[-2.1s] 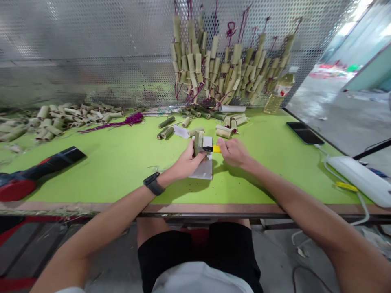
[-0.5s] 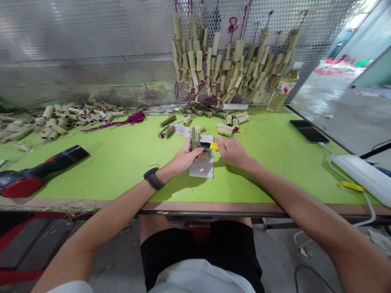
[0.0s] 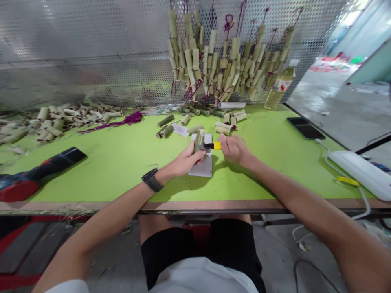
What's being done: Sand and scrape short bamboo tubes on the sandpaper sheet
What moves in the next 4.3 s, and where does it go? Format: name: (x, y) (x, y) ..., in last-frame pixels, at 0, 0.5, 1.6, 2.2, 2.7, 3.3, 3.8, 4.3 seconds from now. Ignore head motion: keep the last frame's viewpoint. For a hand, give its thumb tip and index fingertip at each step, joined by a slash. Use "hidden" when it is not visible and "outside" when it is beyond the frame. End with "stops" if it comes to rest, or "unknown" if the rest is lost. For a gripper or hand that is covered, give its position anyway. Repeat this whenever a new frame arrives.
yellow and black utility knife: (216, 146) (224, 130) (215, 142) (216, 142) (214, 147) (214, 145) (233, 125) (215, 144)
short green bamboo tube: (199, 142) (199, 141) (198, 142) (195, 138) (197, 140) (196, 139) (205, 148) (196, 139)
left hand: (210, 151)/(205, 148) (212, 150)/(206, 147) (210, 154)/(206, 151) (206, 145)/(201, 141) (206, 150)/(204, 141) (206, 149)/(204, 143) (211, 156)/(208, 152) (205, 147)/(202, 138)
right hand: (214, 134)/(219, 151) (229, 120)/(228, 139) (220, 131)/(224, 147) (215, 131)/(223, 149) (212, 137)/(221, 152) (215, 135)/(221, 152) (232, 120)/(231, 138) (214, 133)/(223, 150)

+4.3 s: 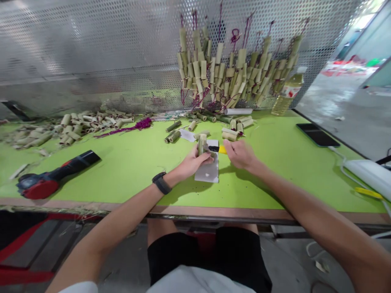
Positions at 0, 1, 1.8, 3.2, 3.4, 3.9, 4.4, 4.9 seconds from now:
yellow and black utility knife: (222, 150) (233, 136) (220, 149) (221, 152) (220, 150) (229, 139) (221, 151) (221, 150)
left hand: (211, 153)/(208, 144) (214, 157)/(211, 151) (214, 159)/(213, 152) (213, 156)/(211, 151) (213, 154)/(209, 150) (212, 152)/(209, 149) (213, 154)/(210, 146) (214, 155)/(210, 156)
right hand: (221, 139)/(230, 156) (237, 127)/(238, 145) (227, 137)/(230, 153) (223, 143)/(228, 158) (221, 140)/(227, 157) (232, 129)/(235, 147) (219, 142)/(228, 157) (223, 141)/(228, 156)

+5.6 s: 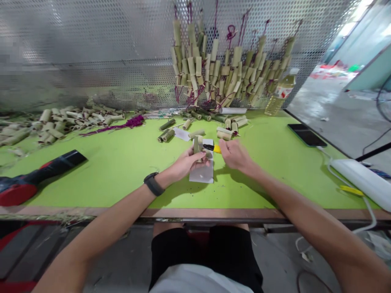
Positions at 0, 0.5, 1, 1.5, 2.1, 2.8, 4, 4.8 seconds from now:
yellow and black utility knife: (216, 149) (215, 154) (233, 136) (217, 150) (217, 153) (216, 153) (217, 152) (221, 142)
short green bamboo tube: (198, 146) (197, 149) (206, 153) (195, 145) (200, 149) (196, 146) (199, 148) (195, 146)
left hand: (208, 154)/(203, 151) (210, 158)/(205, 152) (214, 163)/(209, 162) (205, 155)/(202, 148) (209, 163)/(209, 153) (207, 158)/(205, 146) (206, 157)/(206, 152) (206, 156)/(203, 152)
right hand: (216, 140)/(223, 156) (212, 145)/(220, 159) (232, 130)/(234, 145) (215, 142)/(223, 157) (216, 142)/(225, 157) (213, 143)/(223, 158) (215, 144)/(224, 157) (224, 136)/(228, 150)

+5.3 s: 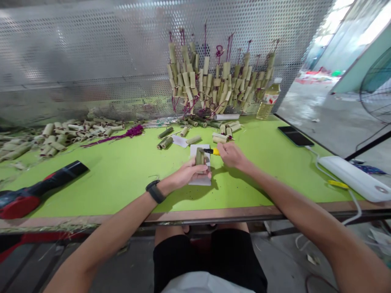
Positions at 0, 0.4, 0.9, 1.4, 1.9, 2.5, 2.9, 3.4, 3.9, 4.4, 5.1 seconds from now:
yellow and black utility knife: (216, 151) (213, 158) (222, 142) (211, 158) (211, 156) (217, 149) (211, 158) (226, 137) (212, 156) (210, 156) (221, 144)
short green bamboo tube: (200, 158) (196, 155) (199, 156) (195, 153) (195, 153) (195, 154) (196, 153) (202, 158) (196, 153) (195, 153) (194, 138)
left hand: (209, 167)/(207, 162) (207, 164)/(206, 157) (208, 165)/(205, 162) (206, 164)/(204, 155) (204, 164)/(205, 154) (205, 163)/(202, 157) (206, 165)/(204, 154) (208, 168)/(206, 163) (206, 162)/(204, 153) (206, 163)/(205, 156) (203, 150)/(198, 145)
right hand: (215, 147)/(221, 157) (212, 152)/(220, 161) (224, 139)/(227, 150) (209, 151)/(217, 162) (211, 149)/(217, 160) (218, 142)/(223, 155) (211, 151)/(218, 162) (227, 136)/(229, 149) (212, 149)/(220, 162) (211, 150)/(217, 162) (221, 134)/(227, 152)

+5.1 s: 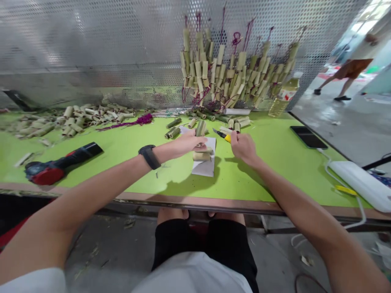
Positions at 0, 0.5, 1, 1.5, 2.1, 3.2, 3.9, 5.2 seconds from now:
yellow and black utility knife: (227, 138) (220, 145) (220, 147) (244, 132) (220, 147) stops
short green bamboo tube: (201, 129) (204, 141) (204, 141) (224, 160) (203, 142) stops
left hand: (209, 142)/(205, 137) (214, 148)/(211, 142) (213, 149)/(210, 144) (226, 170)/(223, 163) (212, 149)/(208, 143) (214, 150)/(206, 151) (214, 149)/(209, 145) (212, 151)/(209, 143)
right hand: (229, 128)/(232, 146) (221, 138)/(227, 151) (220, 140)/(227, 153) (243, 127)/(242, 142) (219, 138)/(226, 152) (219, 138)/(223, 151) (218, 139)/(225, 153) (220, 141)/(226, 153)

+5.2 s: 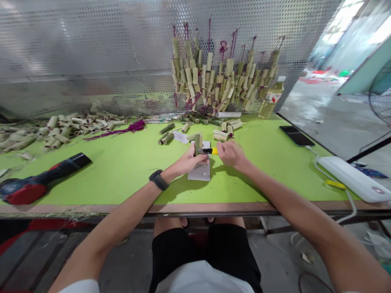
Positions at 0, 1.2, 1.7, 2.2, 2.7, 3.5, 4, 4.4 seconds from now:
yellow and black utility knife: (214, 151) (215, 151) (215, 149) (220, 143) (213, 152) (236, 137) (214, 148) (214, 151)
short green bamboo tube: (198, 145) (200, 144) (199, 144) (200, 145) (200, 145) (207, 149) (197, 144) (200, 145)
left hand: (207, 155)/(204, 147) (209, 155)/(205, 148) (205, 156)/(204, 149) (210, 155)/(205, 150) (205, 157)/(203, 149) (209, 161)/(206, 156) (205, 153)/(202, 148) (203, 156)/(204, 150)
right hand: (215, 144)/(221, 156) (213, 144)/(223, 155) (216, 142)/(221, 154) (219, 134)/(226, 149) (213, 145)/(220, 157) (235, 128)/(238, 142) (214, 141)/(222, 154) (212, 142)/(218, 155)

